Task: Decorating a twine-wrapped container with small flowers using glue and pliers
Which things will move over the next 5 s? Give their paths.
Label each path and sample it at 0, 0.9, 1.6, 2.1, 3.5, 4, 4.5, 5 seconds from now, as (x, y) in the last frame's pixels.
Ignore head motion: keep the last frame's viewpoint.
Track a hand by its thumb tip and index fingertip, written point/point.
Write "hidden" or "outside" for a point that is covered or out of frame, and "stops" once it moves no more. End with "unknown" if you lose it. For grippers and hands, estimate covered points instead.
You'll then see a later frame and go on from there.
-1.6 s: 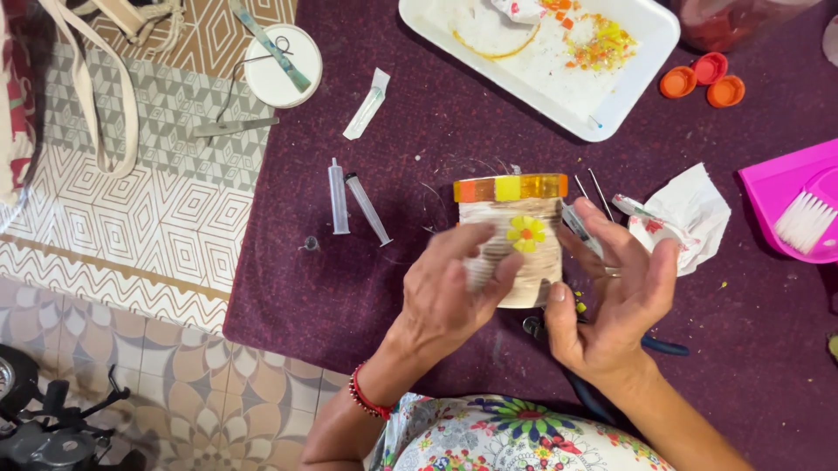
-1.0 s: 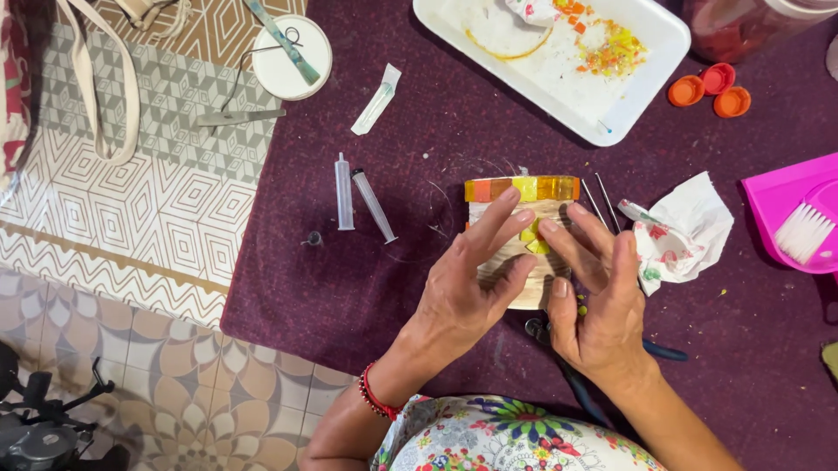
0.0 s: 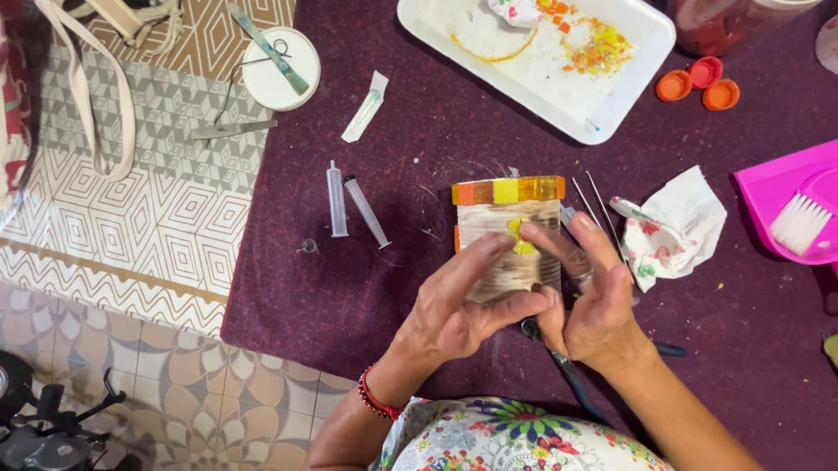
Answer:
twine-wrapped tin can with flowers: (508, 239) (508, 239) (506, 222) (539, 206) (532, 220) (495, 224) (478, 218) (480, 230)
left hand: (538, 290)/(449, 328) (504, 304)/(417, 257) (532, 305)/(456, 277) (575, 340)/(575, 319) (443, 237)/(459, 187) (502, 177)/(517, 172) (474, 155)/(494, 163) (507, 178)/(506, 177)
right hand: (557, 292)/(634, 264) (560, 299)/(584, 253) (538, 291)/(559, 237) (597, 258)/(562, 203) (514, 298)/(594, 278) (482, 292)/(524, 274) (530, 272)/(537, 257) (491, 298)/(510, 233)

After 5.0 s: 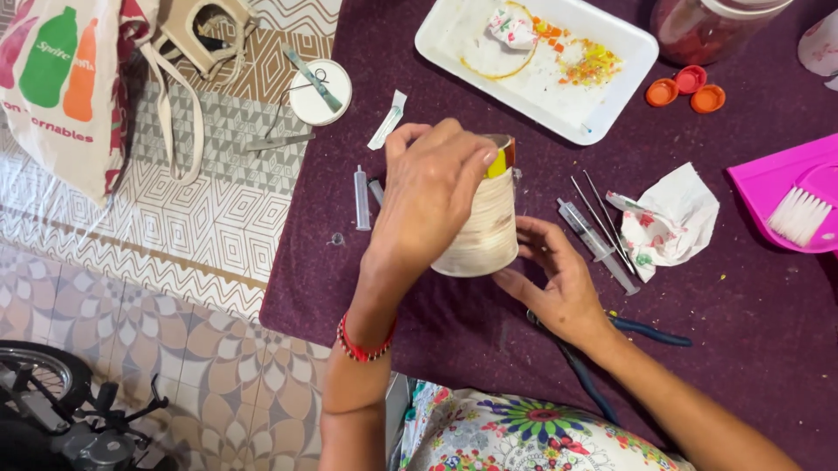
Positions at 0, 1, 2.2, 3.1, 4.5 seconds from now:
twine-wrapped tin can with flowers: (479, 209) (435, 132) (429, 140) stops
large clear syringe with plunger: (596, 245) (590, 234) (698, 140) (656, 115) (656, 115)
crumpled stained white tissue: (669, 221) (669, 221) (687, 192) (691, 150) (691, 150)
metal tweezers: (604, 222) (604, 222) (604, 222) (604, 222) (626, 243)
blue-handled nipper pliers: (574, 343) (574, 343) (587, 340) (590, 339) (709, 247)
left hand: (492, 153)/(495, 157) (459, 165)/(463, 173) (589, 302)/(589, 305) (568, 154)/(587, 142) (634, 206)/(644, 204)
right hand: (493, 276)/(512, 220) (604, 267)/(617, 240) (706, 200)/(730, 161) (578, 340)/(599, 299) (673, 262)/(730, 226)

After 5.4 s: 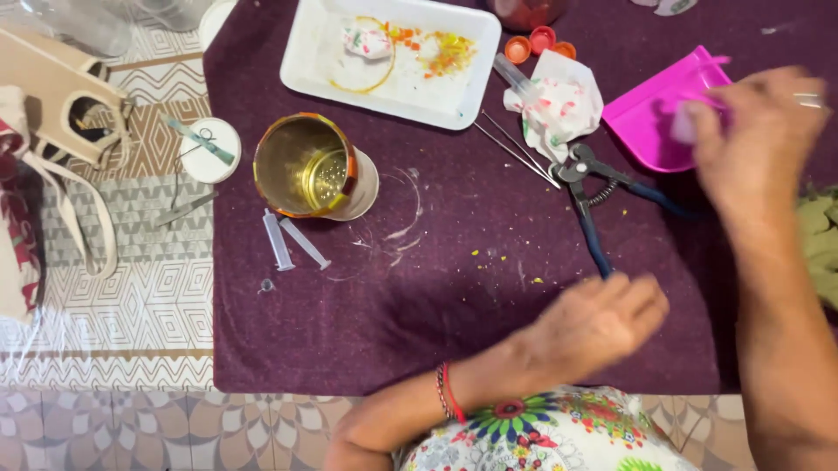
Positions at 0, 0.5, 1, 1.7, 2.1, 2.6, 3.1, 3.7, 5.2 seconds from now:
small pink dustpan: (668, 115) (650, 156) (442, 297) (445, 334) (445, 327) (448, 327) (470, 339) (469, 332) (499, 340)
small pink brush with white bristles: (694, 118) (680, 176) (474, 306) (512, 197) (456, 302) (473, 258) (536, 223) (485, 308) (550, 309)
left hand: (638, 314)/(656, 304) (587, 304)/(579, 269) (444, 360)/(408, 295) (396, 340)/(406, 284) (402, 323)/(420, 277) (400, 322)/(417, 277) (418, 336)/(441, 281) (429, 323)/(450, 277) (456, 326)/(480, 282)
right hand: (696, 106)/(705, 96) (673, 175)/(697, 171) (467, 316)/(486, 317) (504, 207)/(507, 201) (458, 300)/(450, 296) (472, 270)/(463, 267) (536, 234)/(528, 232) (503, 307)/(483, 304) (553, 314)/(555, 318)

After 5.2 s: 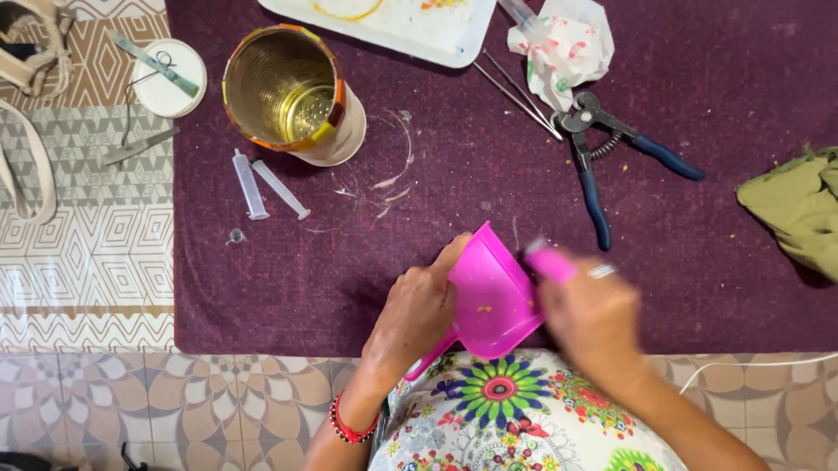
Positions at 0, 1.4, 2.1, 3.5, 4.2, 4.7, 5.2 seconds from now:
small pink dustpan: (492, 296) (439, 20) outside (556, 221) (559, 222) (551, 223) (538, 226)
small pink brush with white bristles: (547, 262) outside (592, 46) (721, 118) (661, 132) (574, 191) (595, 141)
left hand: (446, 282)/(472, 237) outside outside (495, 207)/(514, 157) (500, 211)/(513, 162) (501, 209)/(513, 168) (484, 214)/(496, 171)
right hand: (549, 268)/(552, 272) outside (565, 55)/(570, 59) (705, 126)/(689, 146) (659, 153)/(664, 169) (579, 199)/(589, 210) (585, 158)/(593, 171)

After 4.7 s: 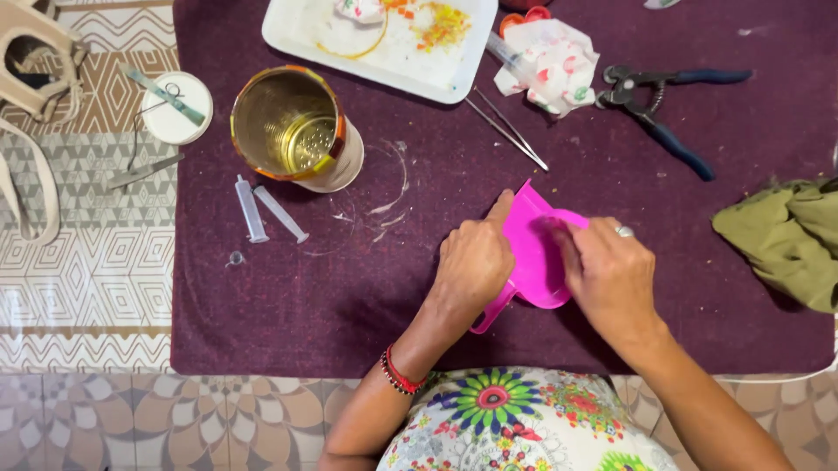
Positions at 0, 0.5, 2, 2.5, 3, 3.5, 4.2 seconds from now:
small pink dustpan: (540, 251) (527, 254) (444, 319) (429, 339) (420, 340) (411, 349) (437, 360)
small pink brush with white bristles: (560, 222) (579, 177) (572, 194) (511, 251) (441, 267) (428, 314) (537, 283)
left hand: (492, 238)/(503, 199) (475, 243)/(487, 201) (391, 307)/(414, 257) (385, 326)/(410, 283) (374, 326)/(397, 279) (377, 333)/(404, 286) (384, 343)/(416, 295)
right hand: (565, 229)/(574, 240) (570, 192)/(577, 205) (568, 204)/(566, 191) (507, 264)/(509, 265) (449, 269)/(450, 273) (439, 311)/(432, 310) (526, 295)/(512, 280)

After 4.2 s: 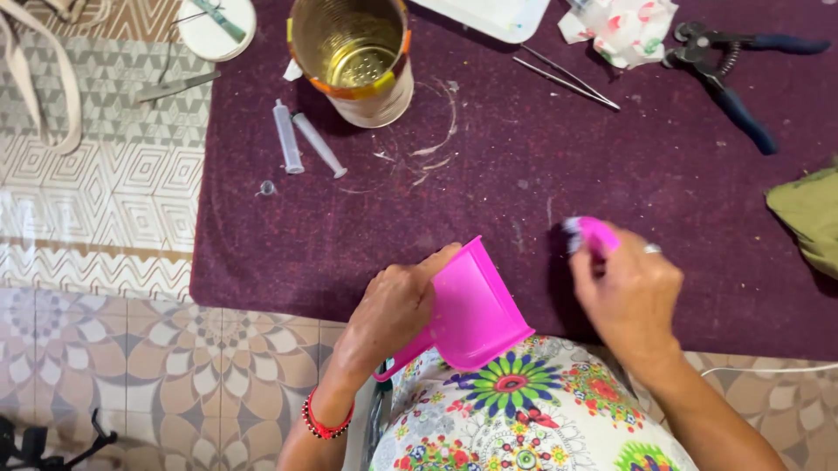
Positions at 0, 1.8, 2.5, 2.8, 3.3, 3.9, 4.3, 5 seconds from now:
small pink dustpan: (474, 307) hidden (570, 194) (453, 290) (443, 301) (520, 122) (497, 43) (471, 202)
small pink brush with white bristles: (589, 235) outside (688, 126) (525, 204) (466, 261) (644, 38) outside (540, 118)
right hand: (575, 248)/(563, 231) outside (717, 124)/(717, 96) (530, 216)/(529, 201) (472, 282)/(465, 275) (633, 56)/(621, 99) outside/(615, 17) (540, 135)/(541, 135)

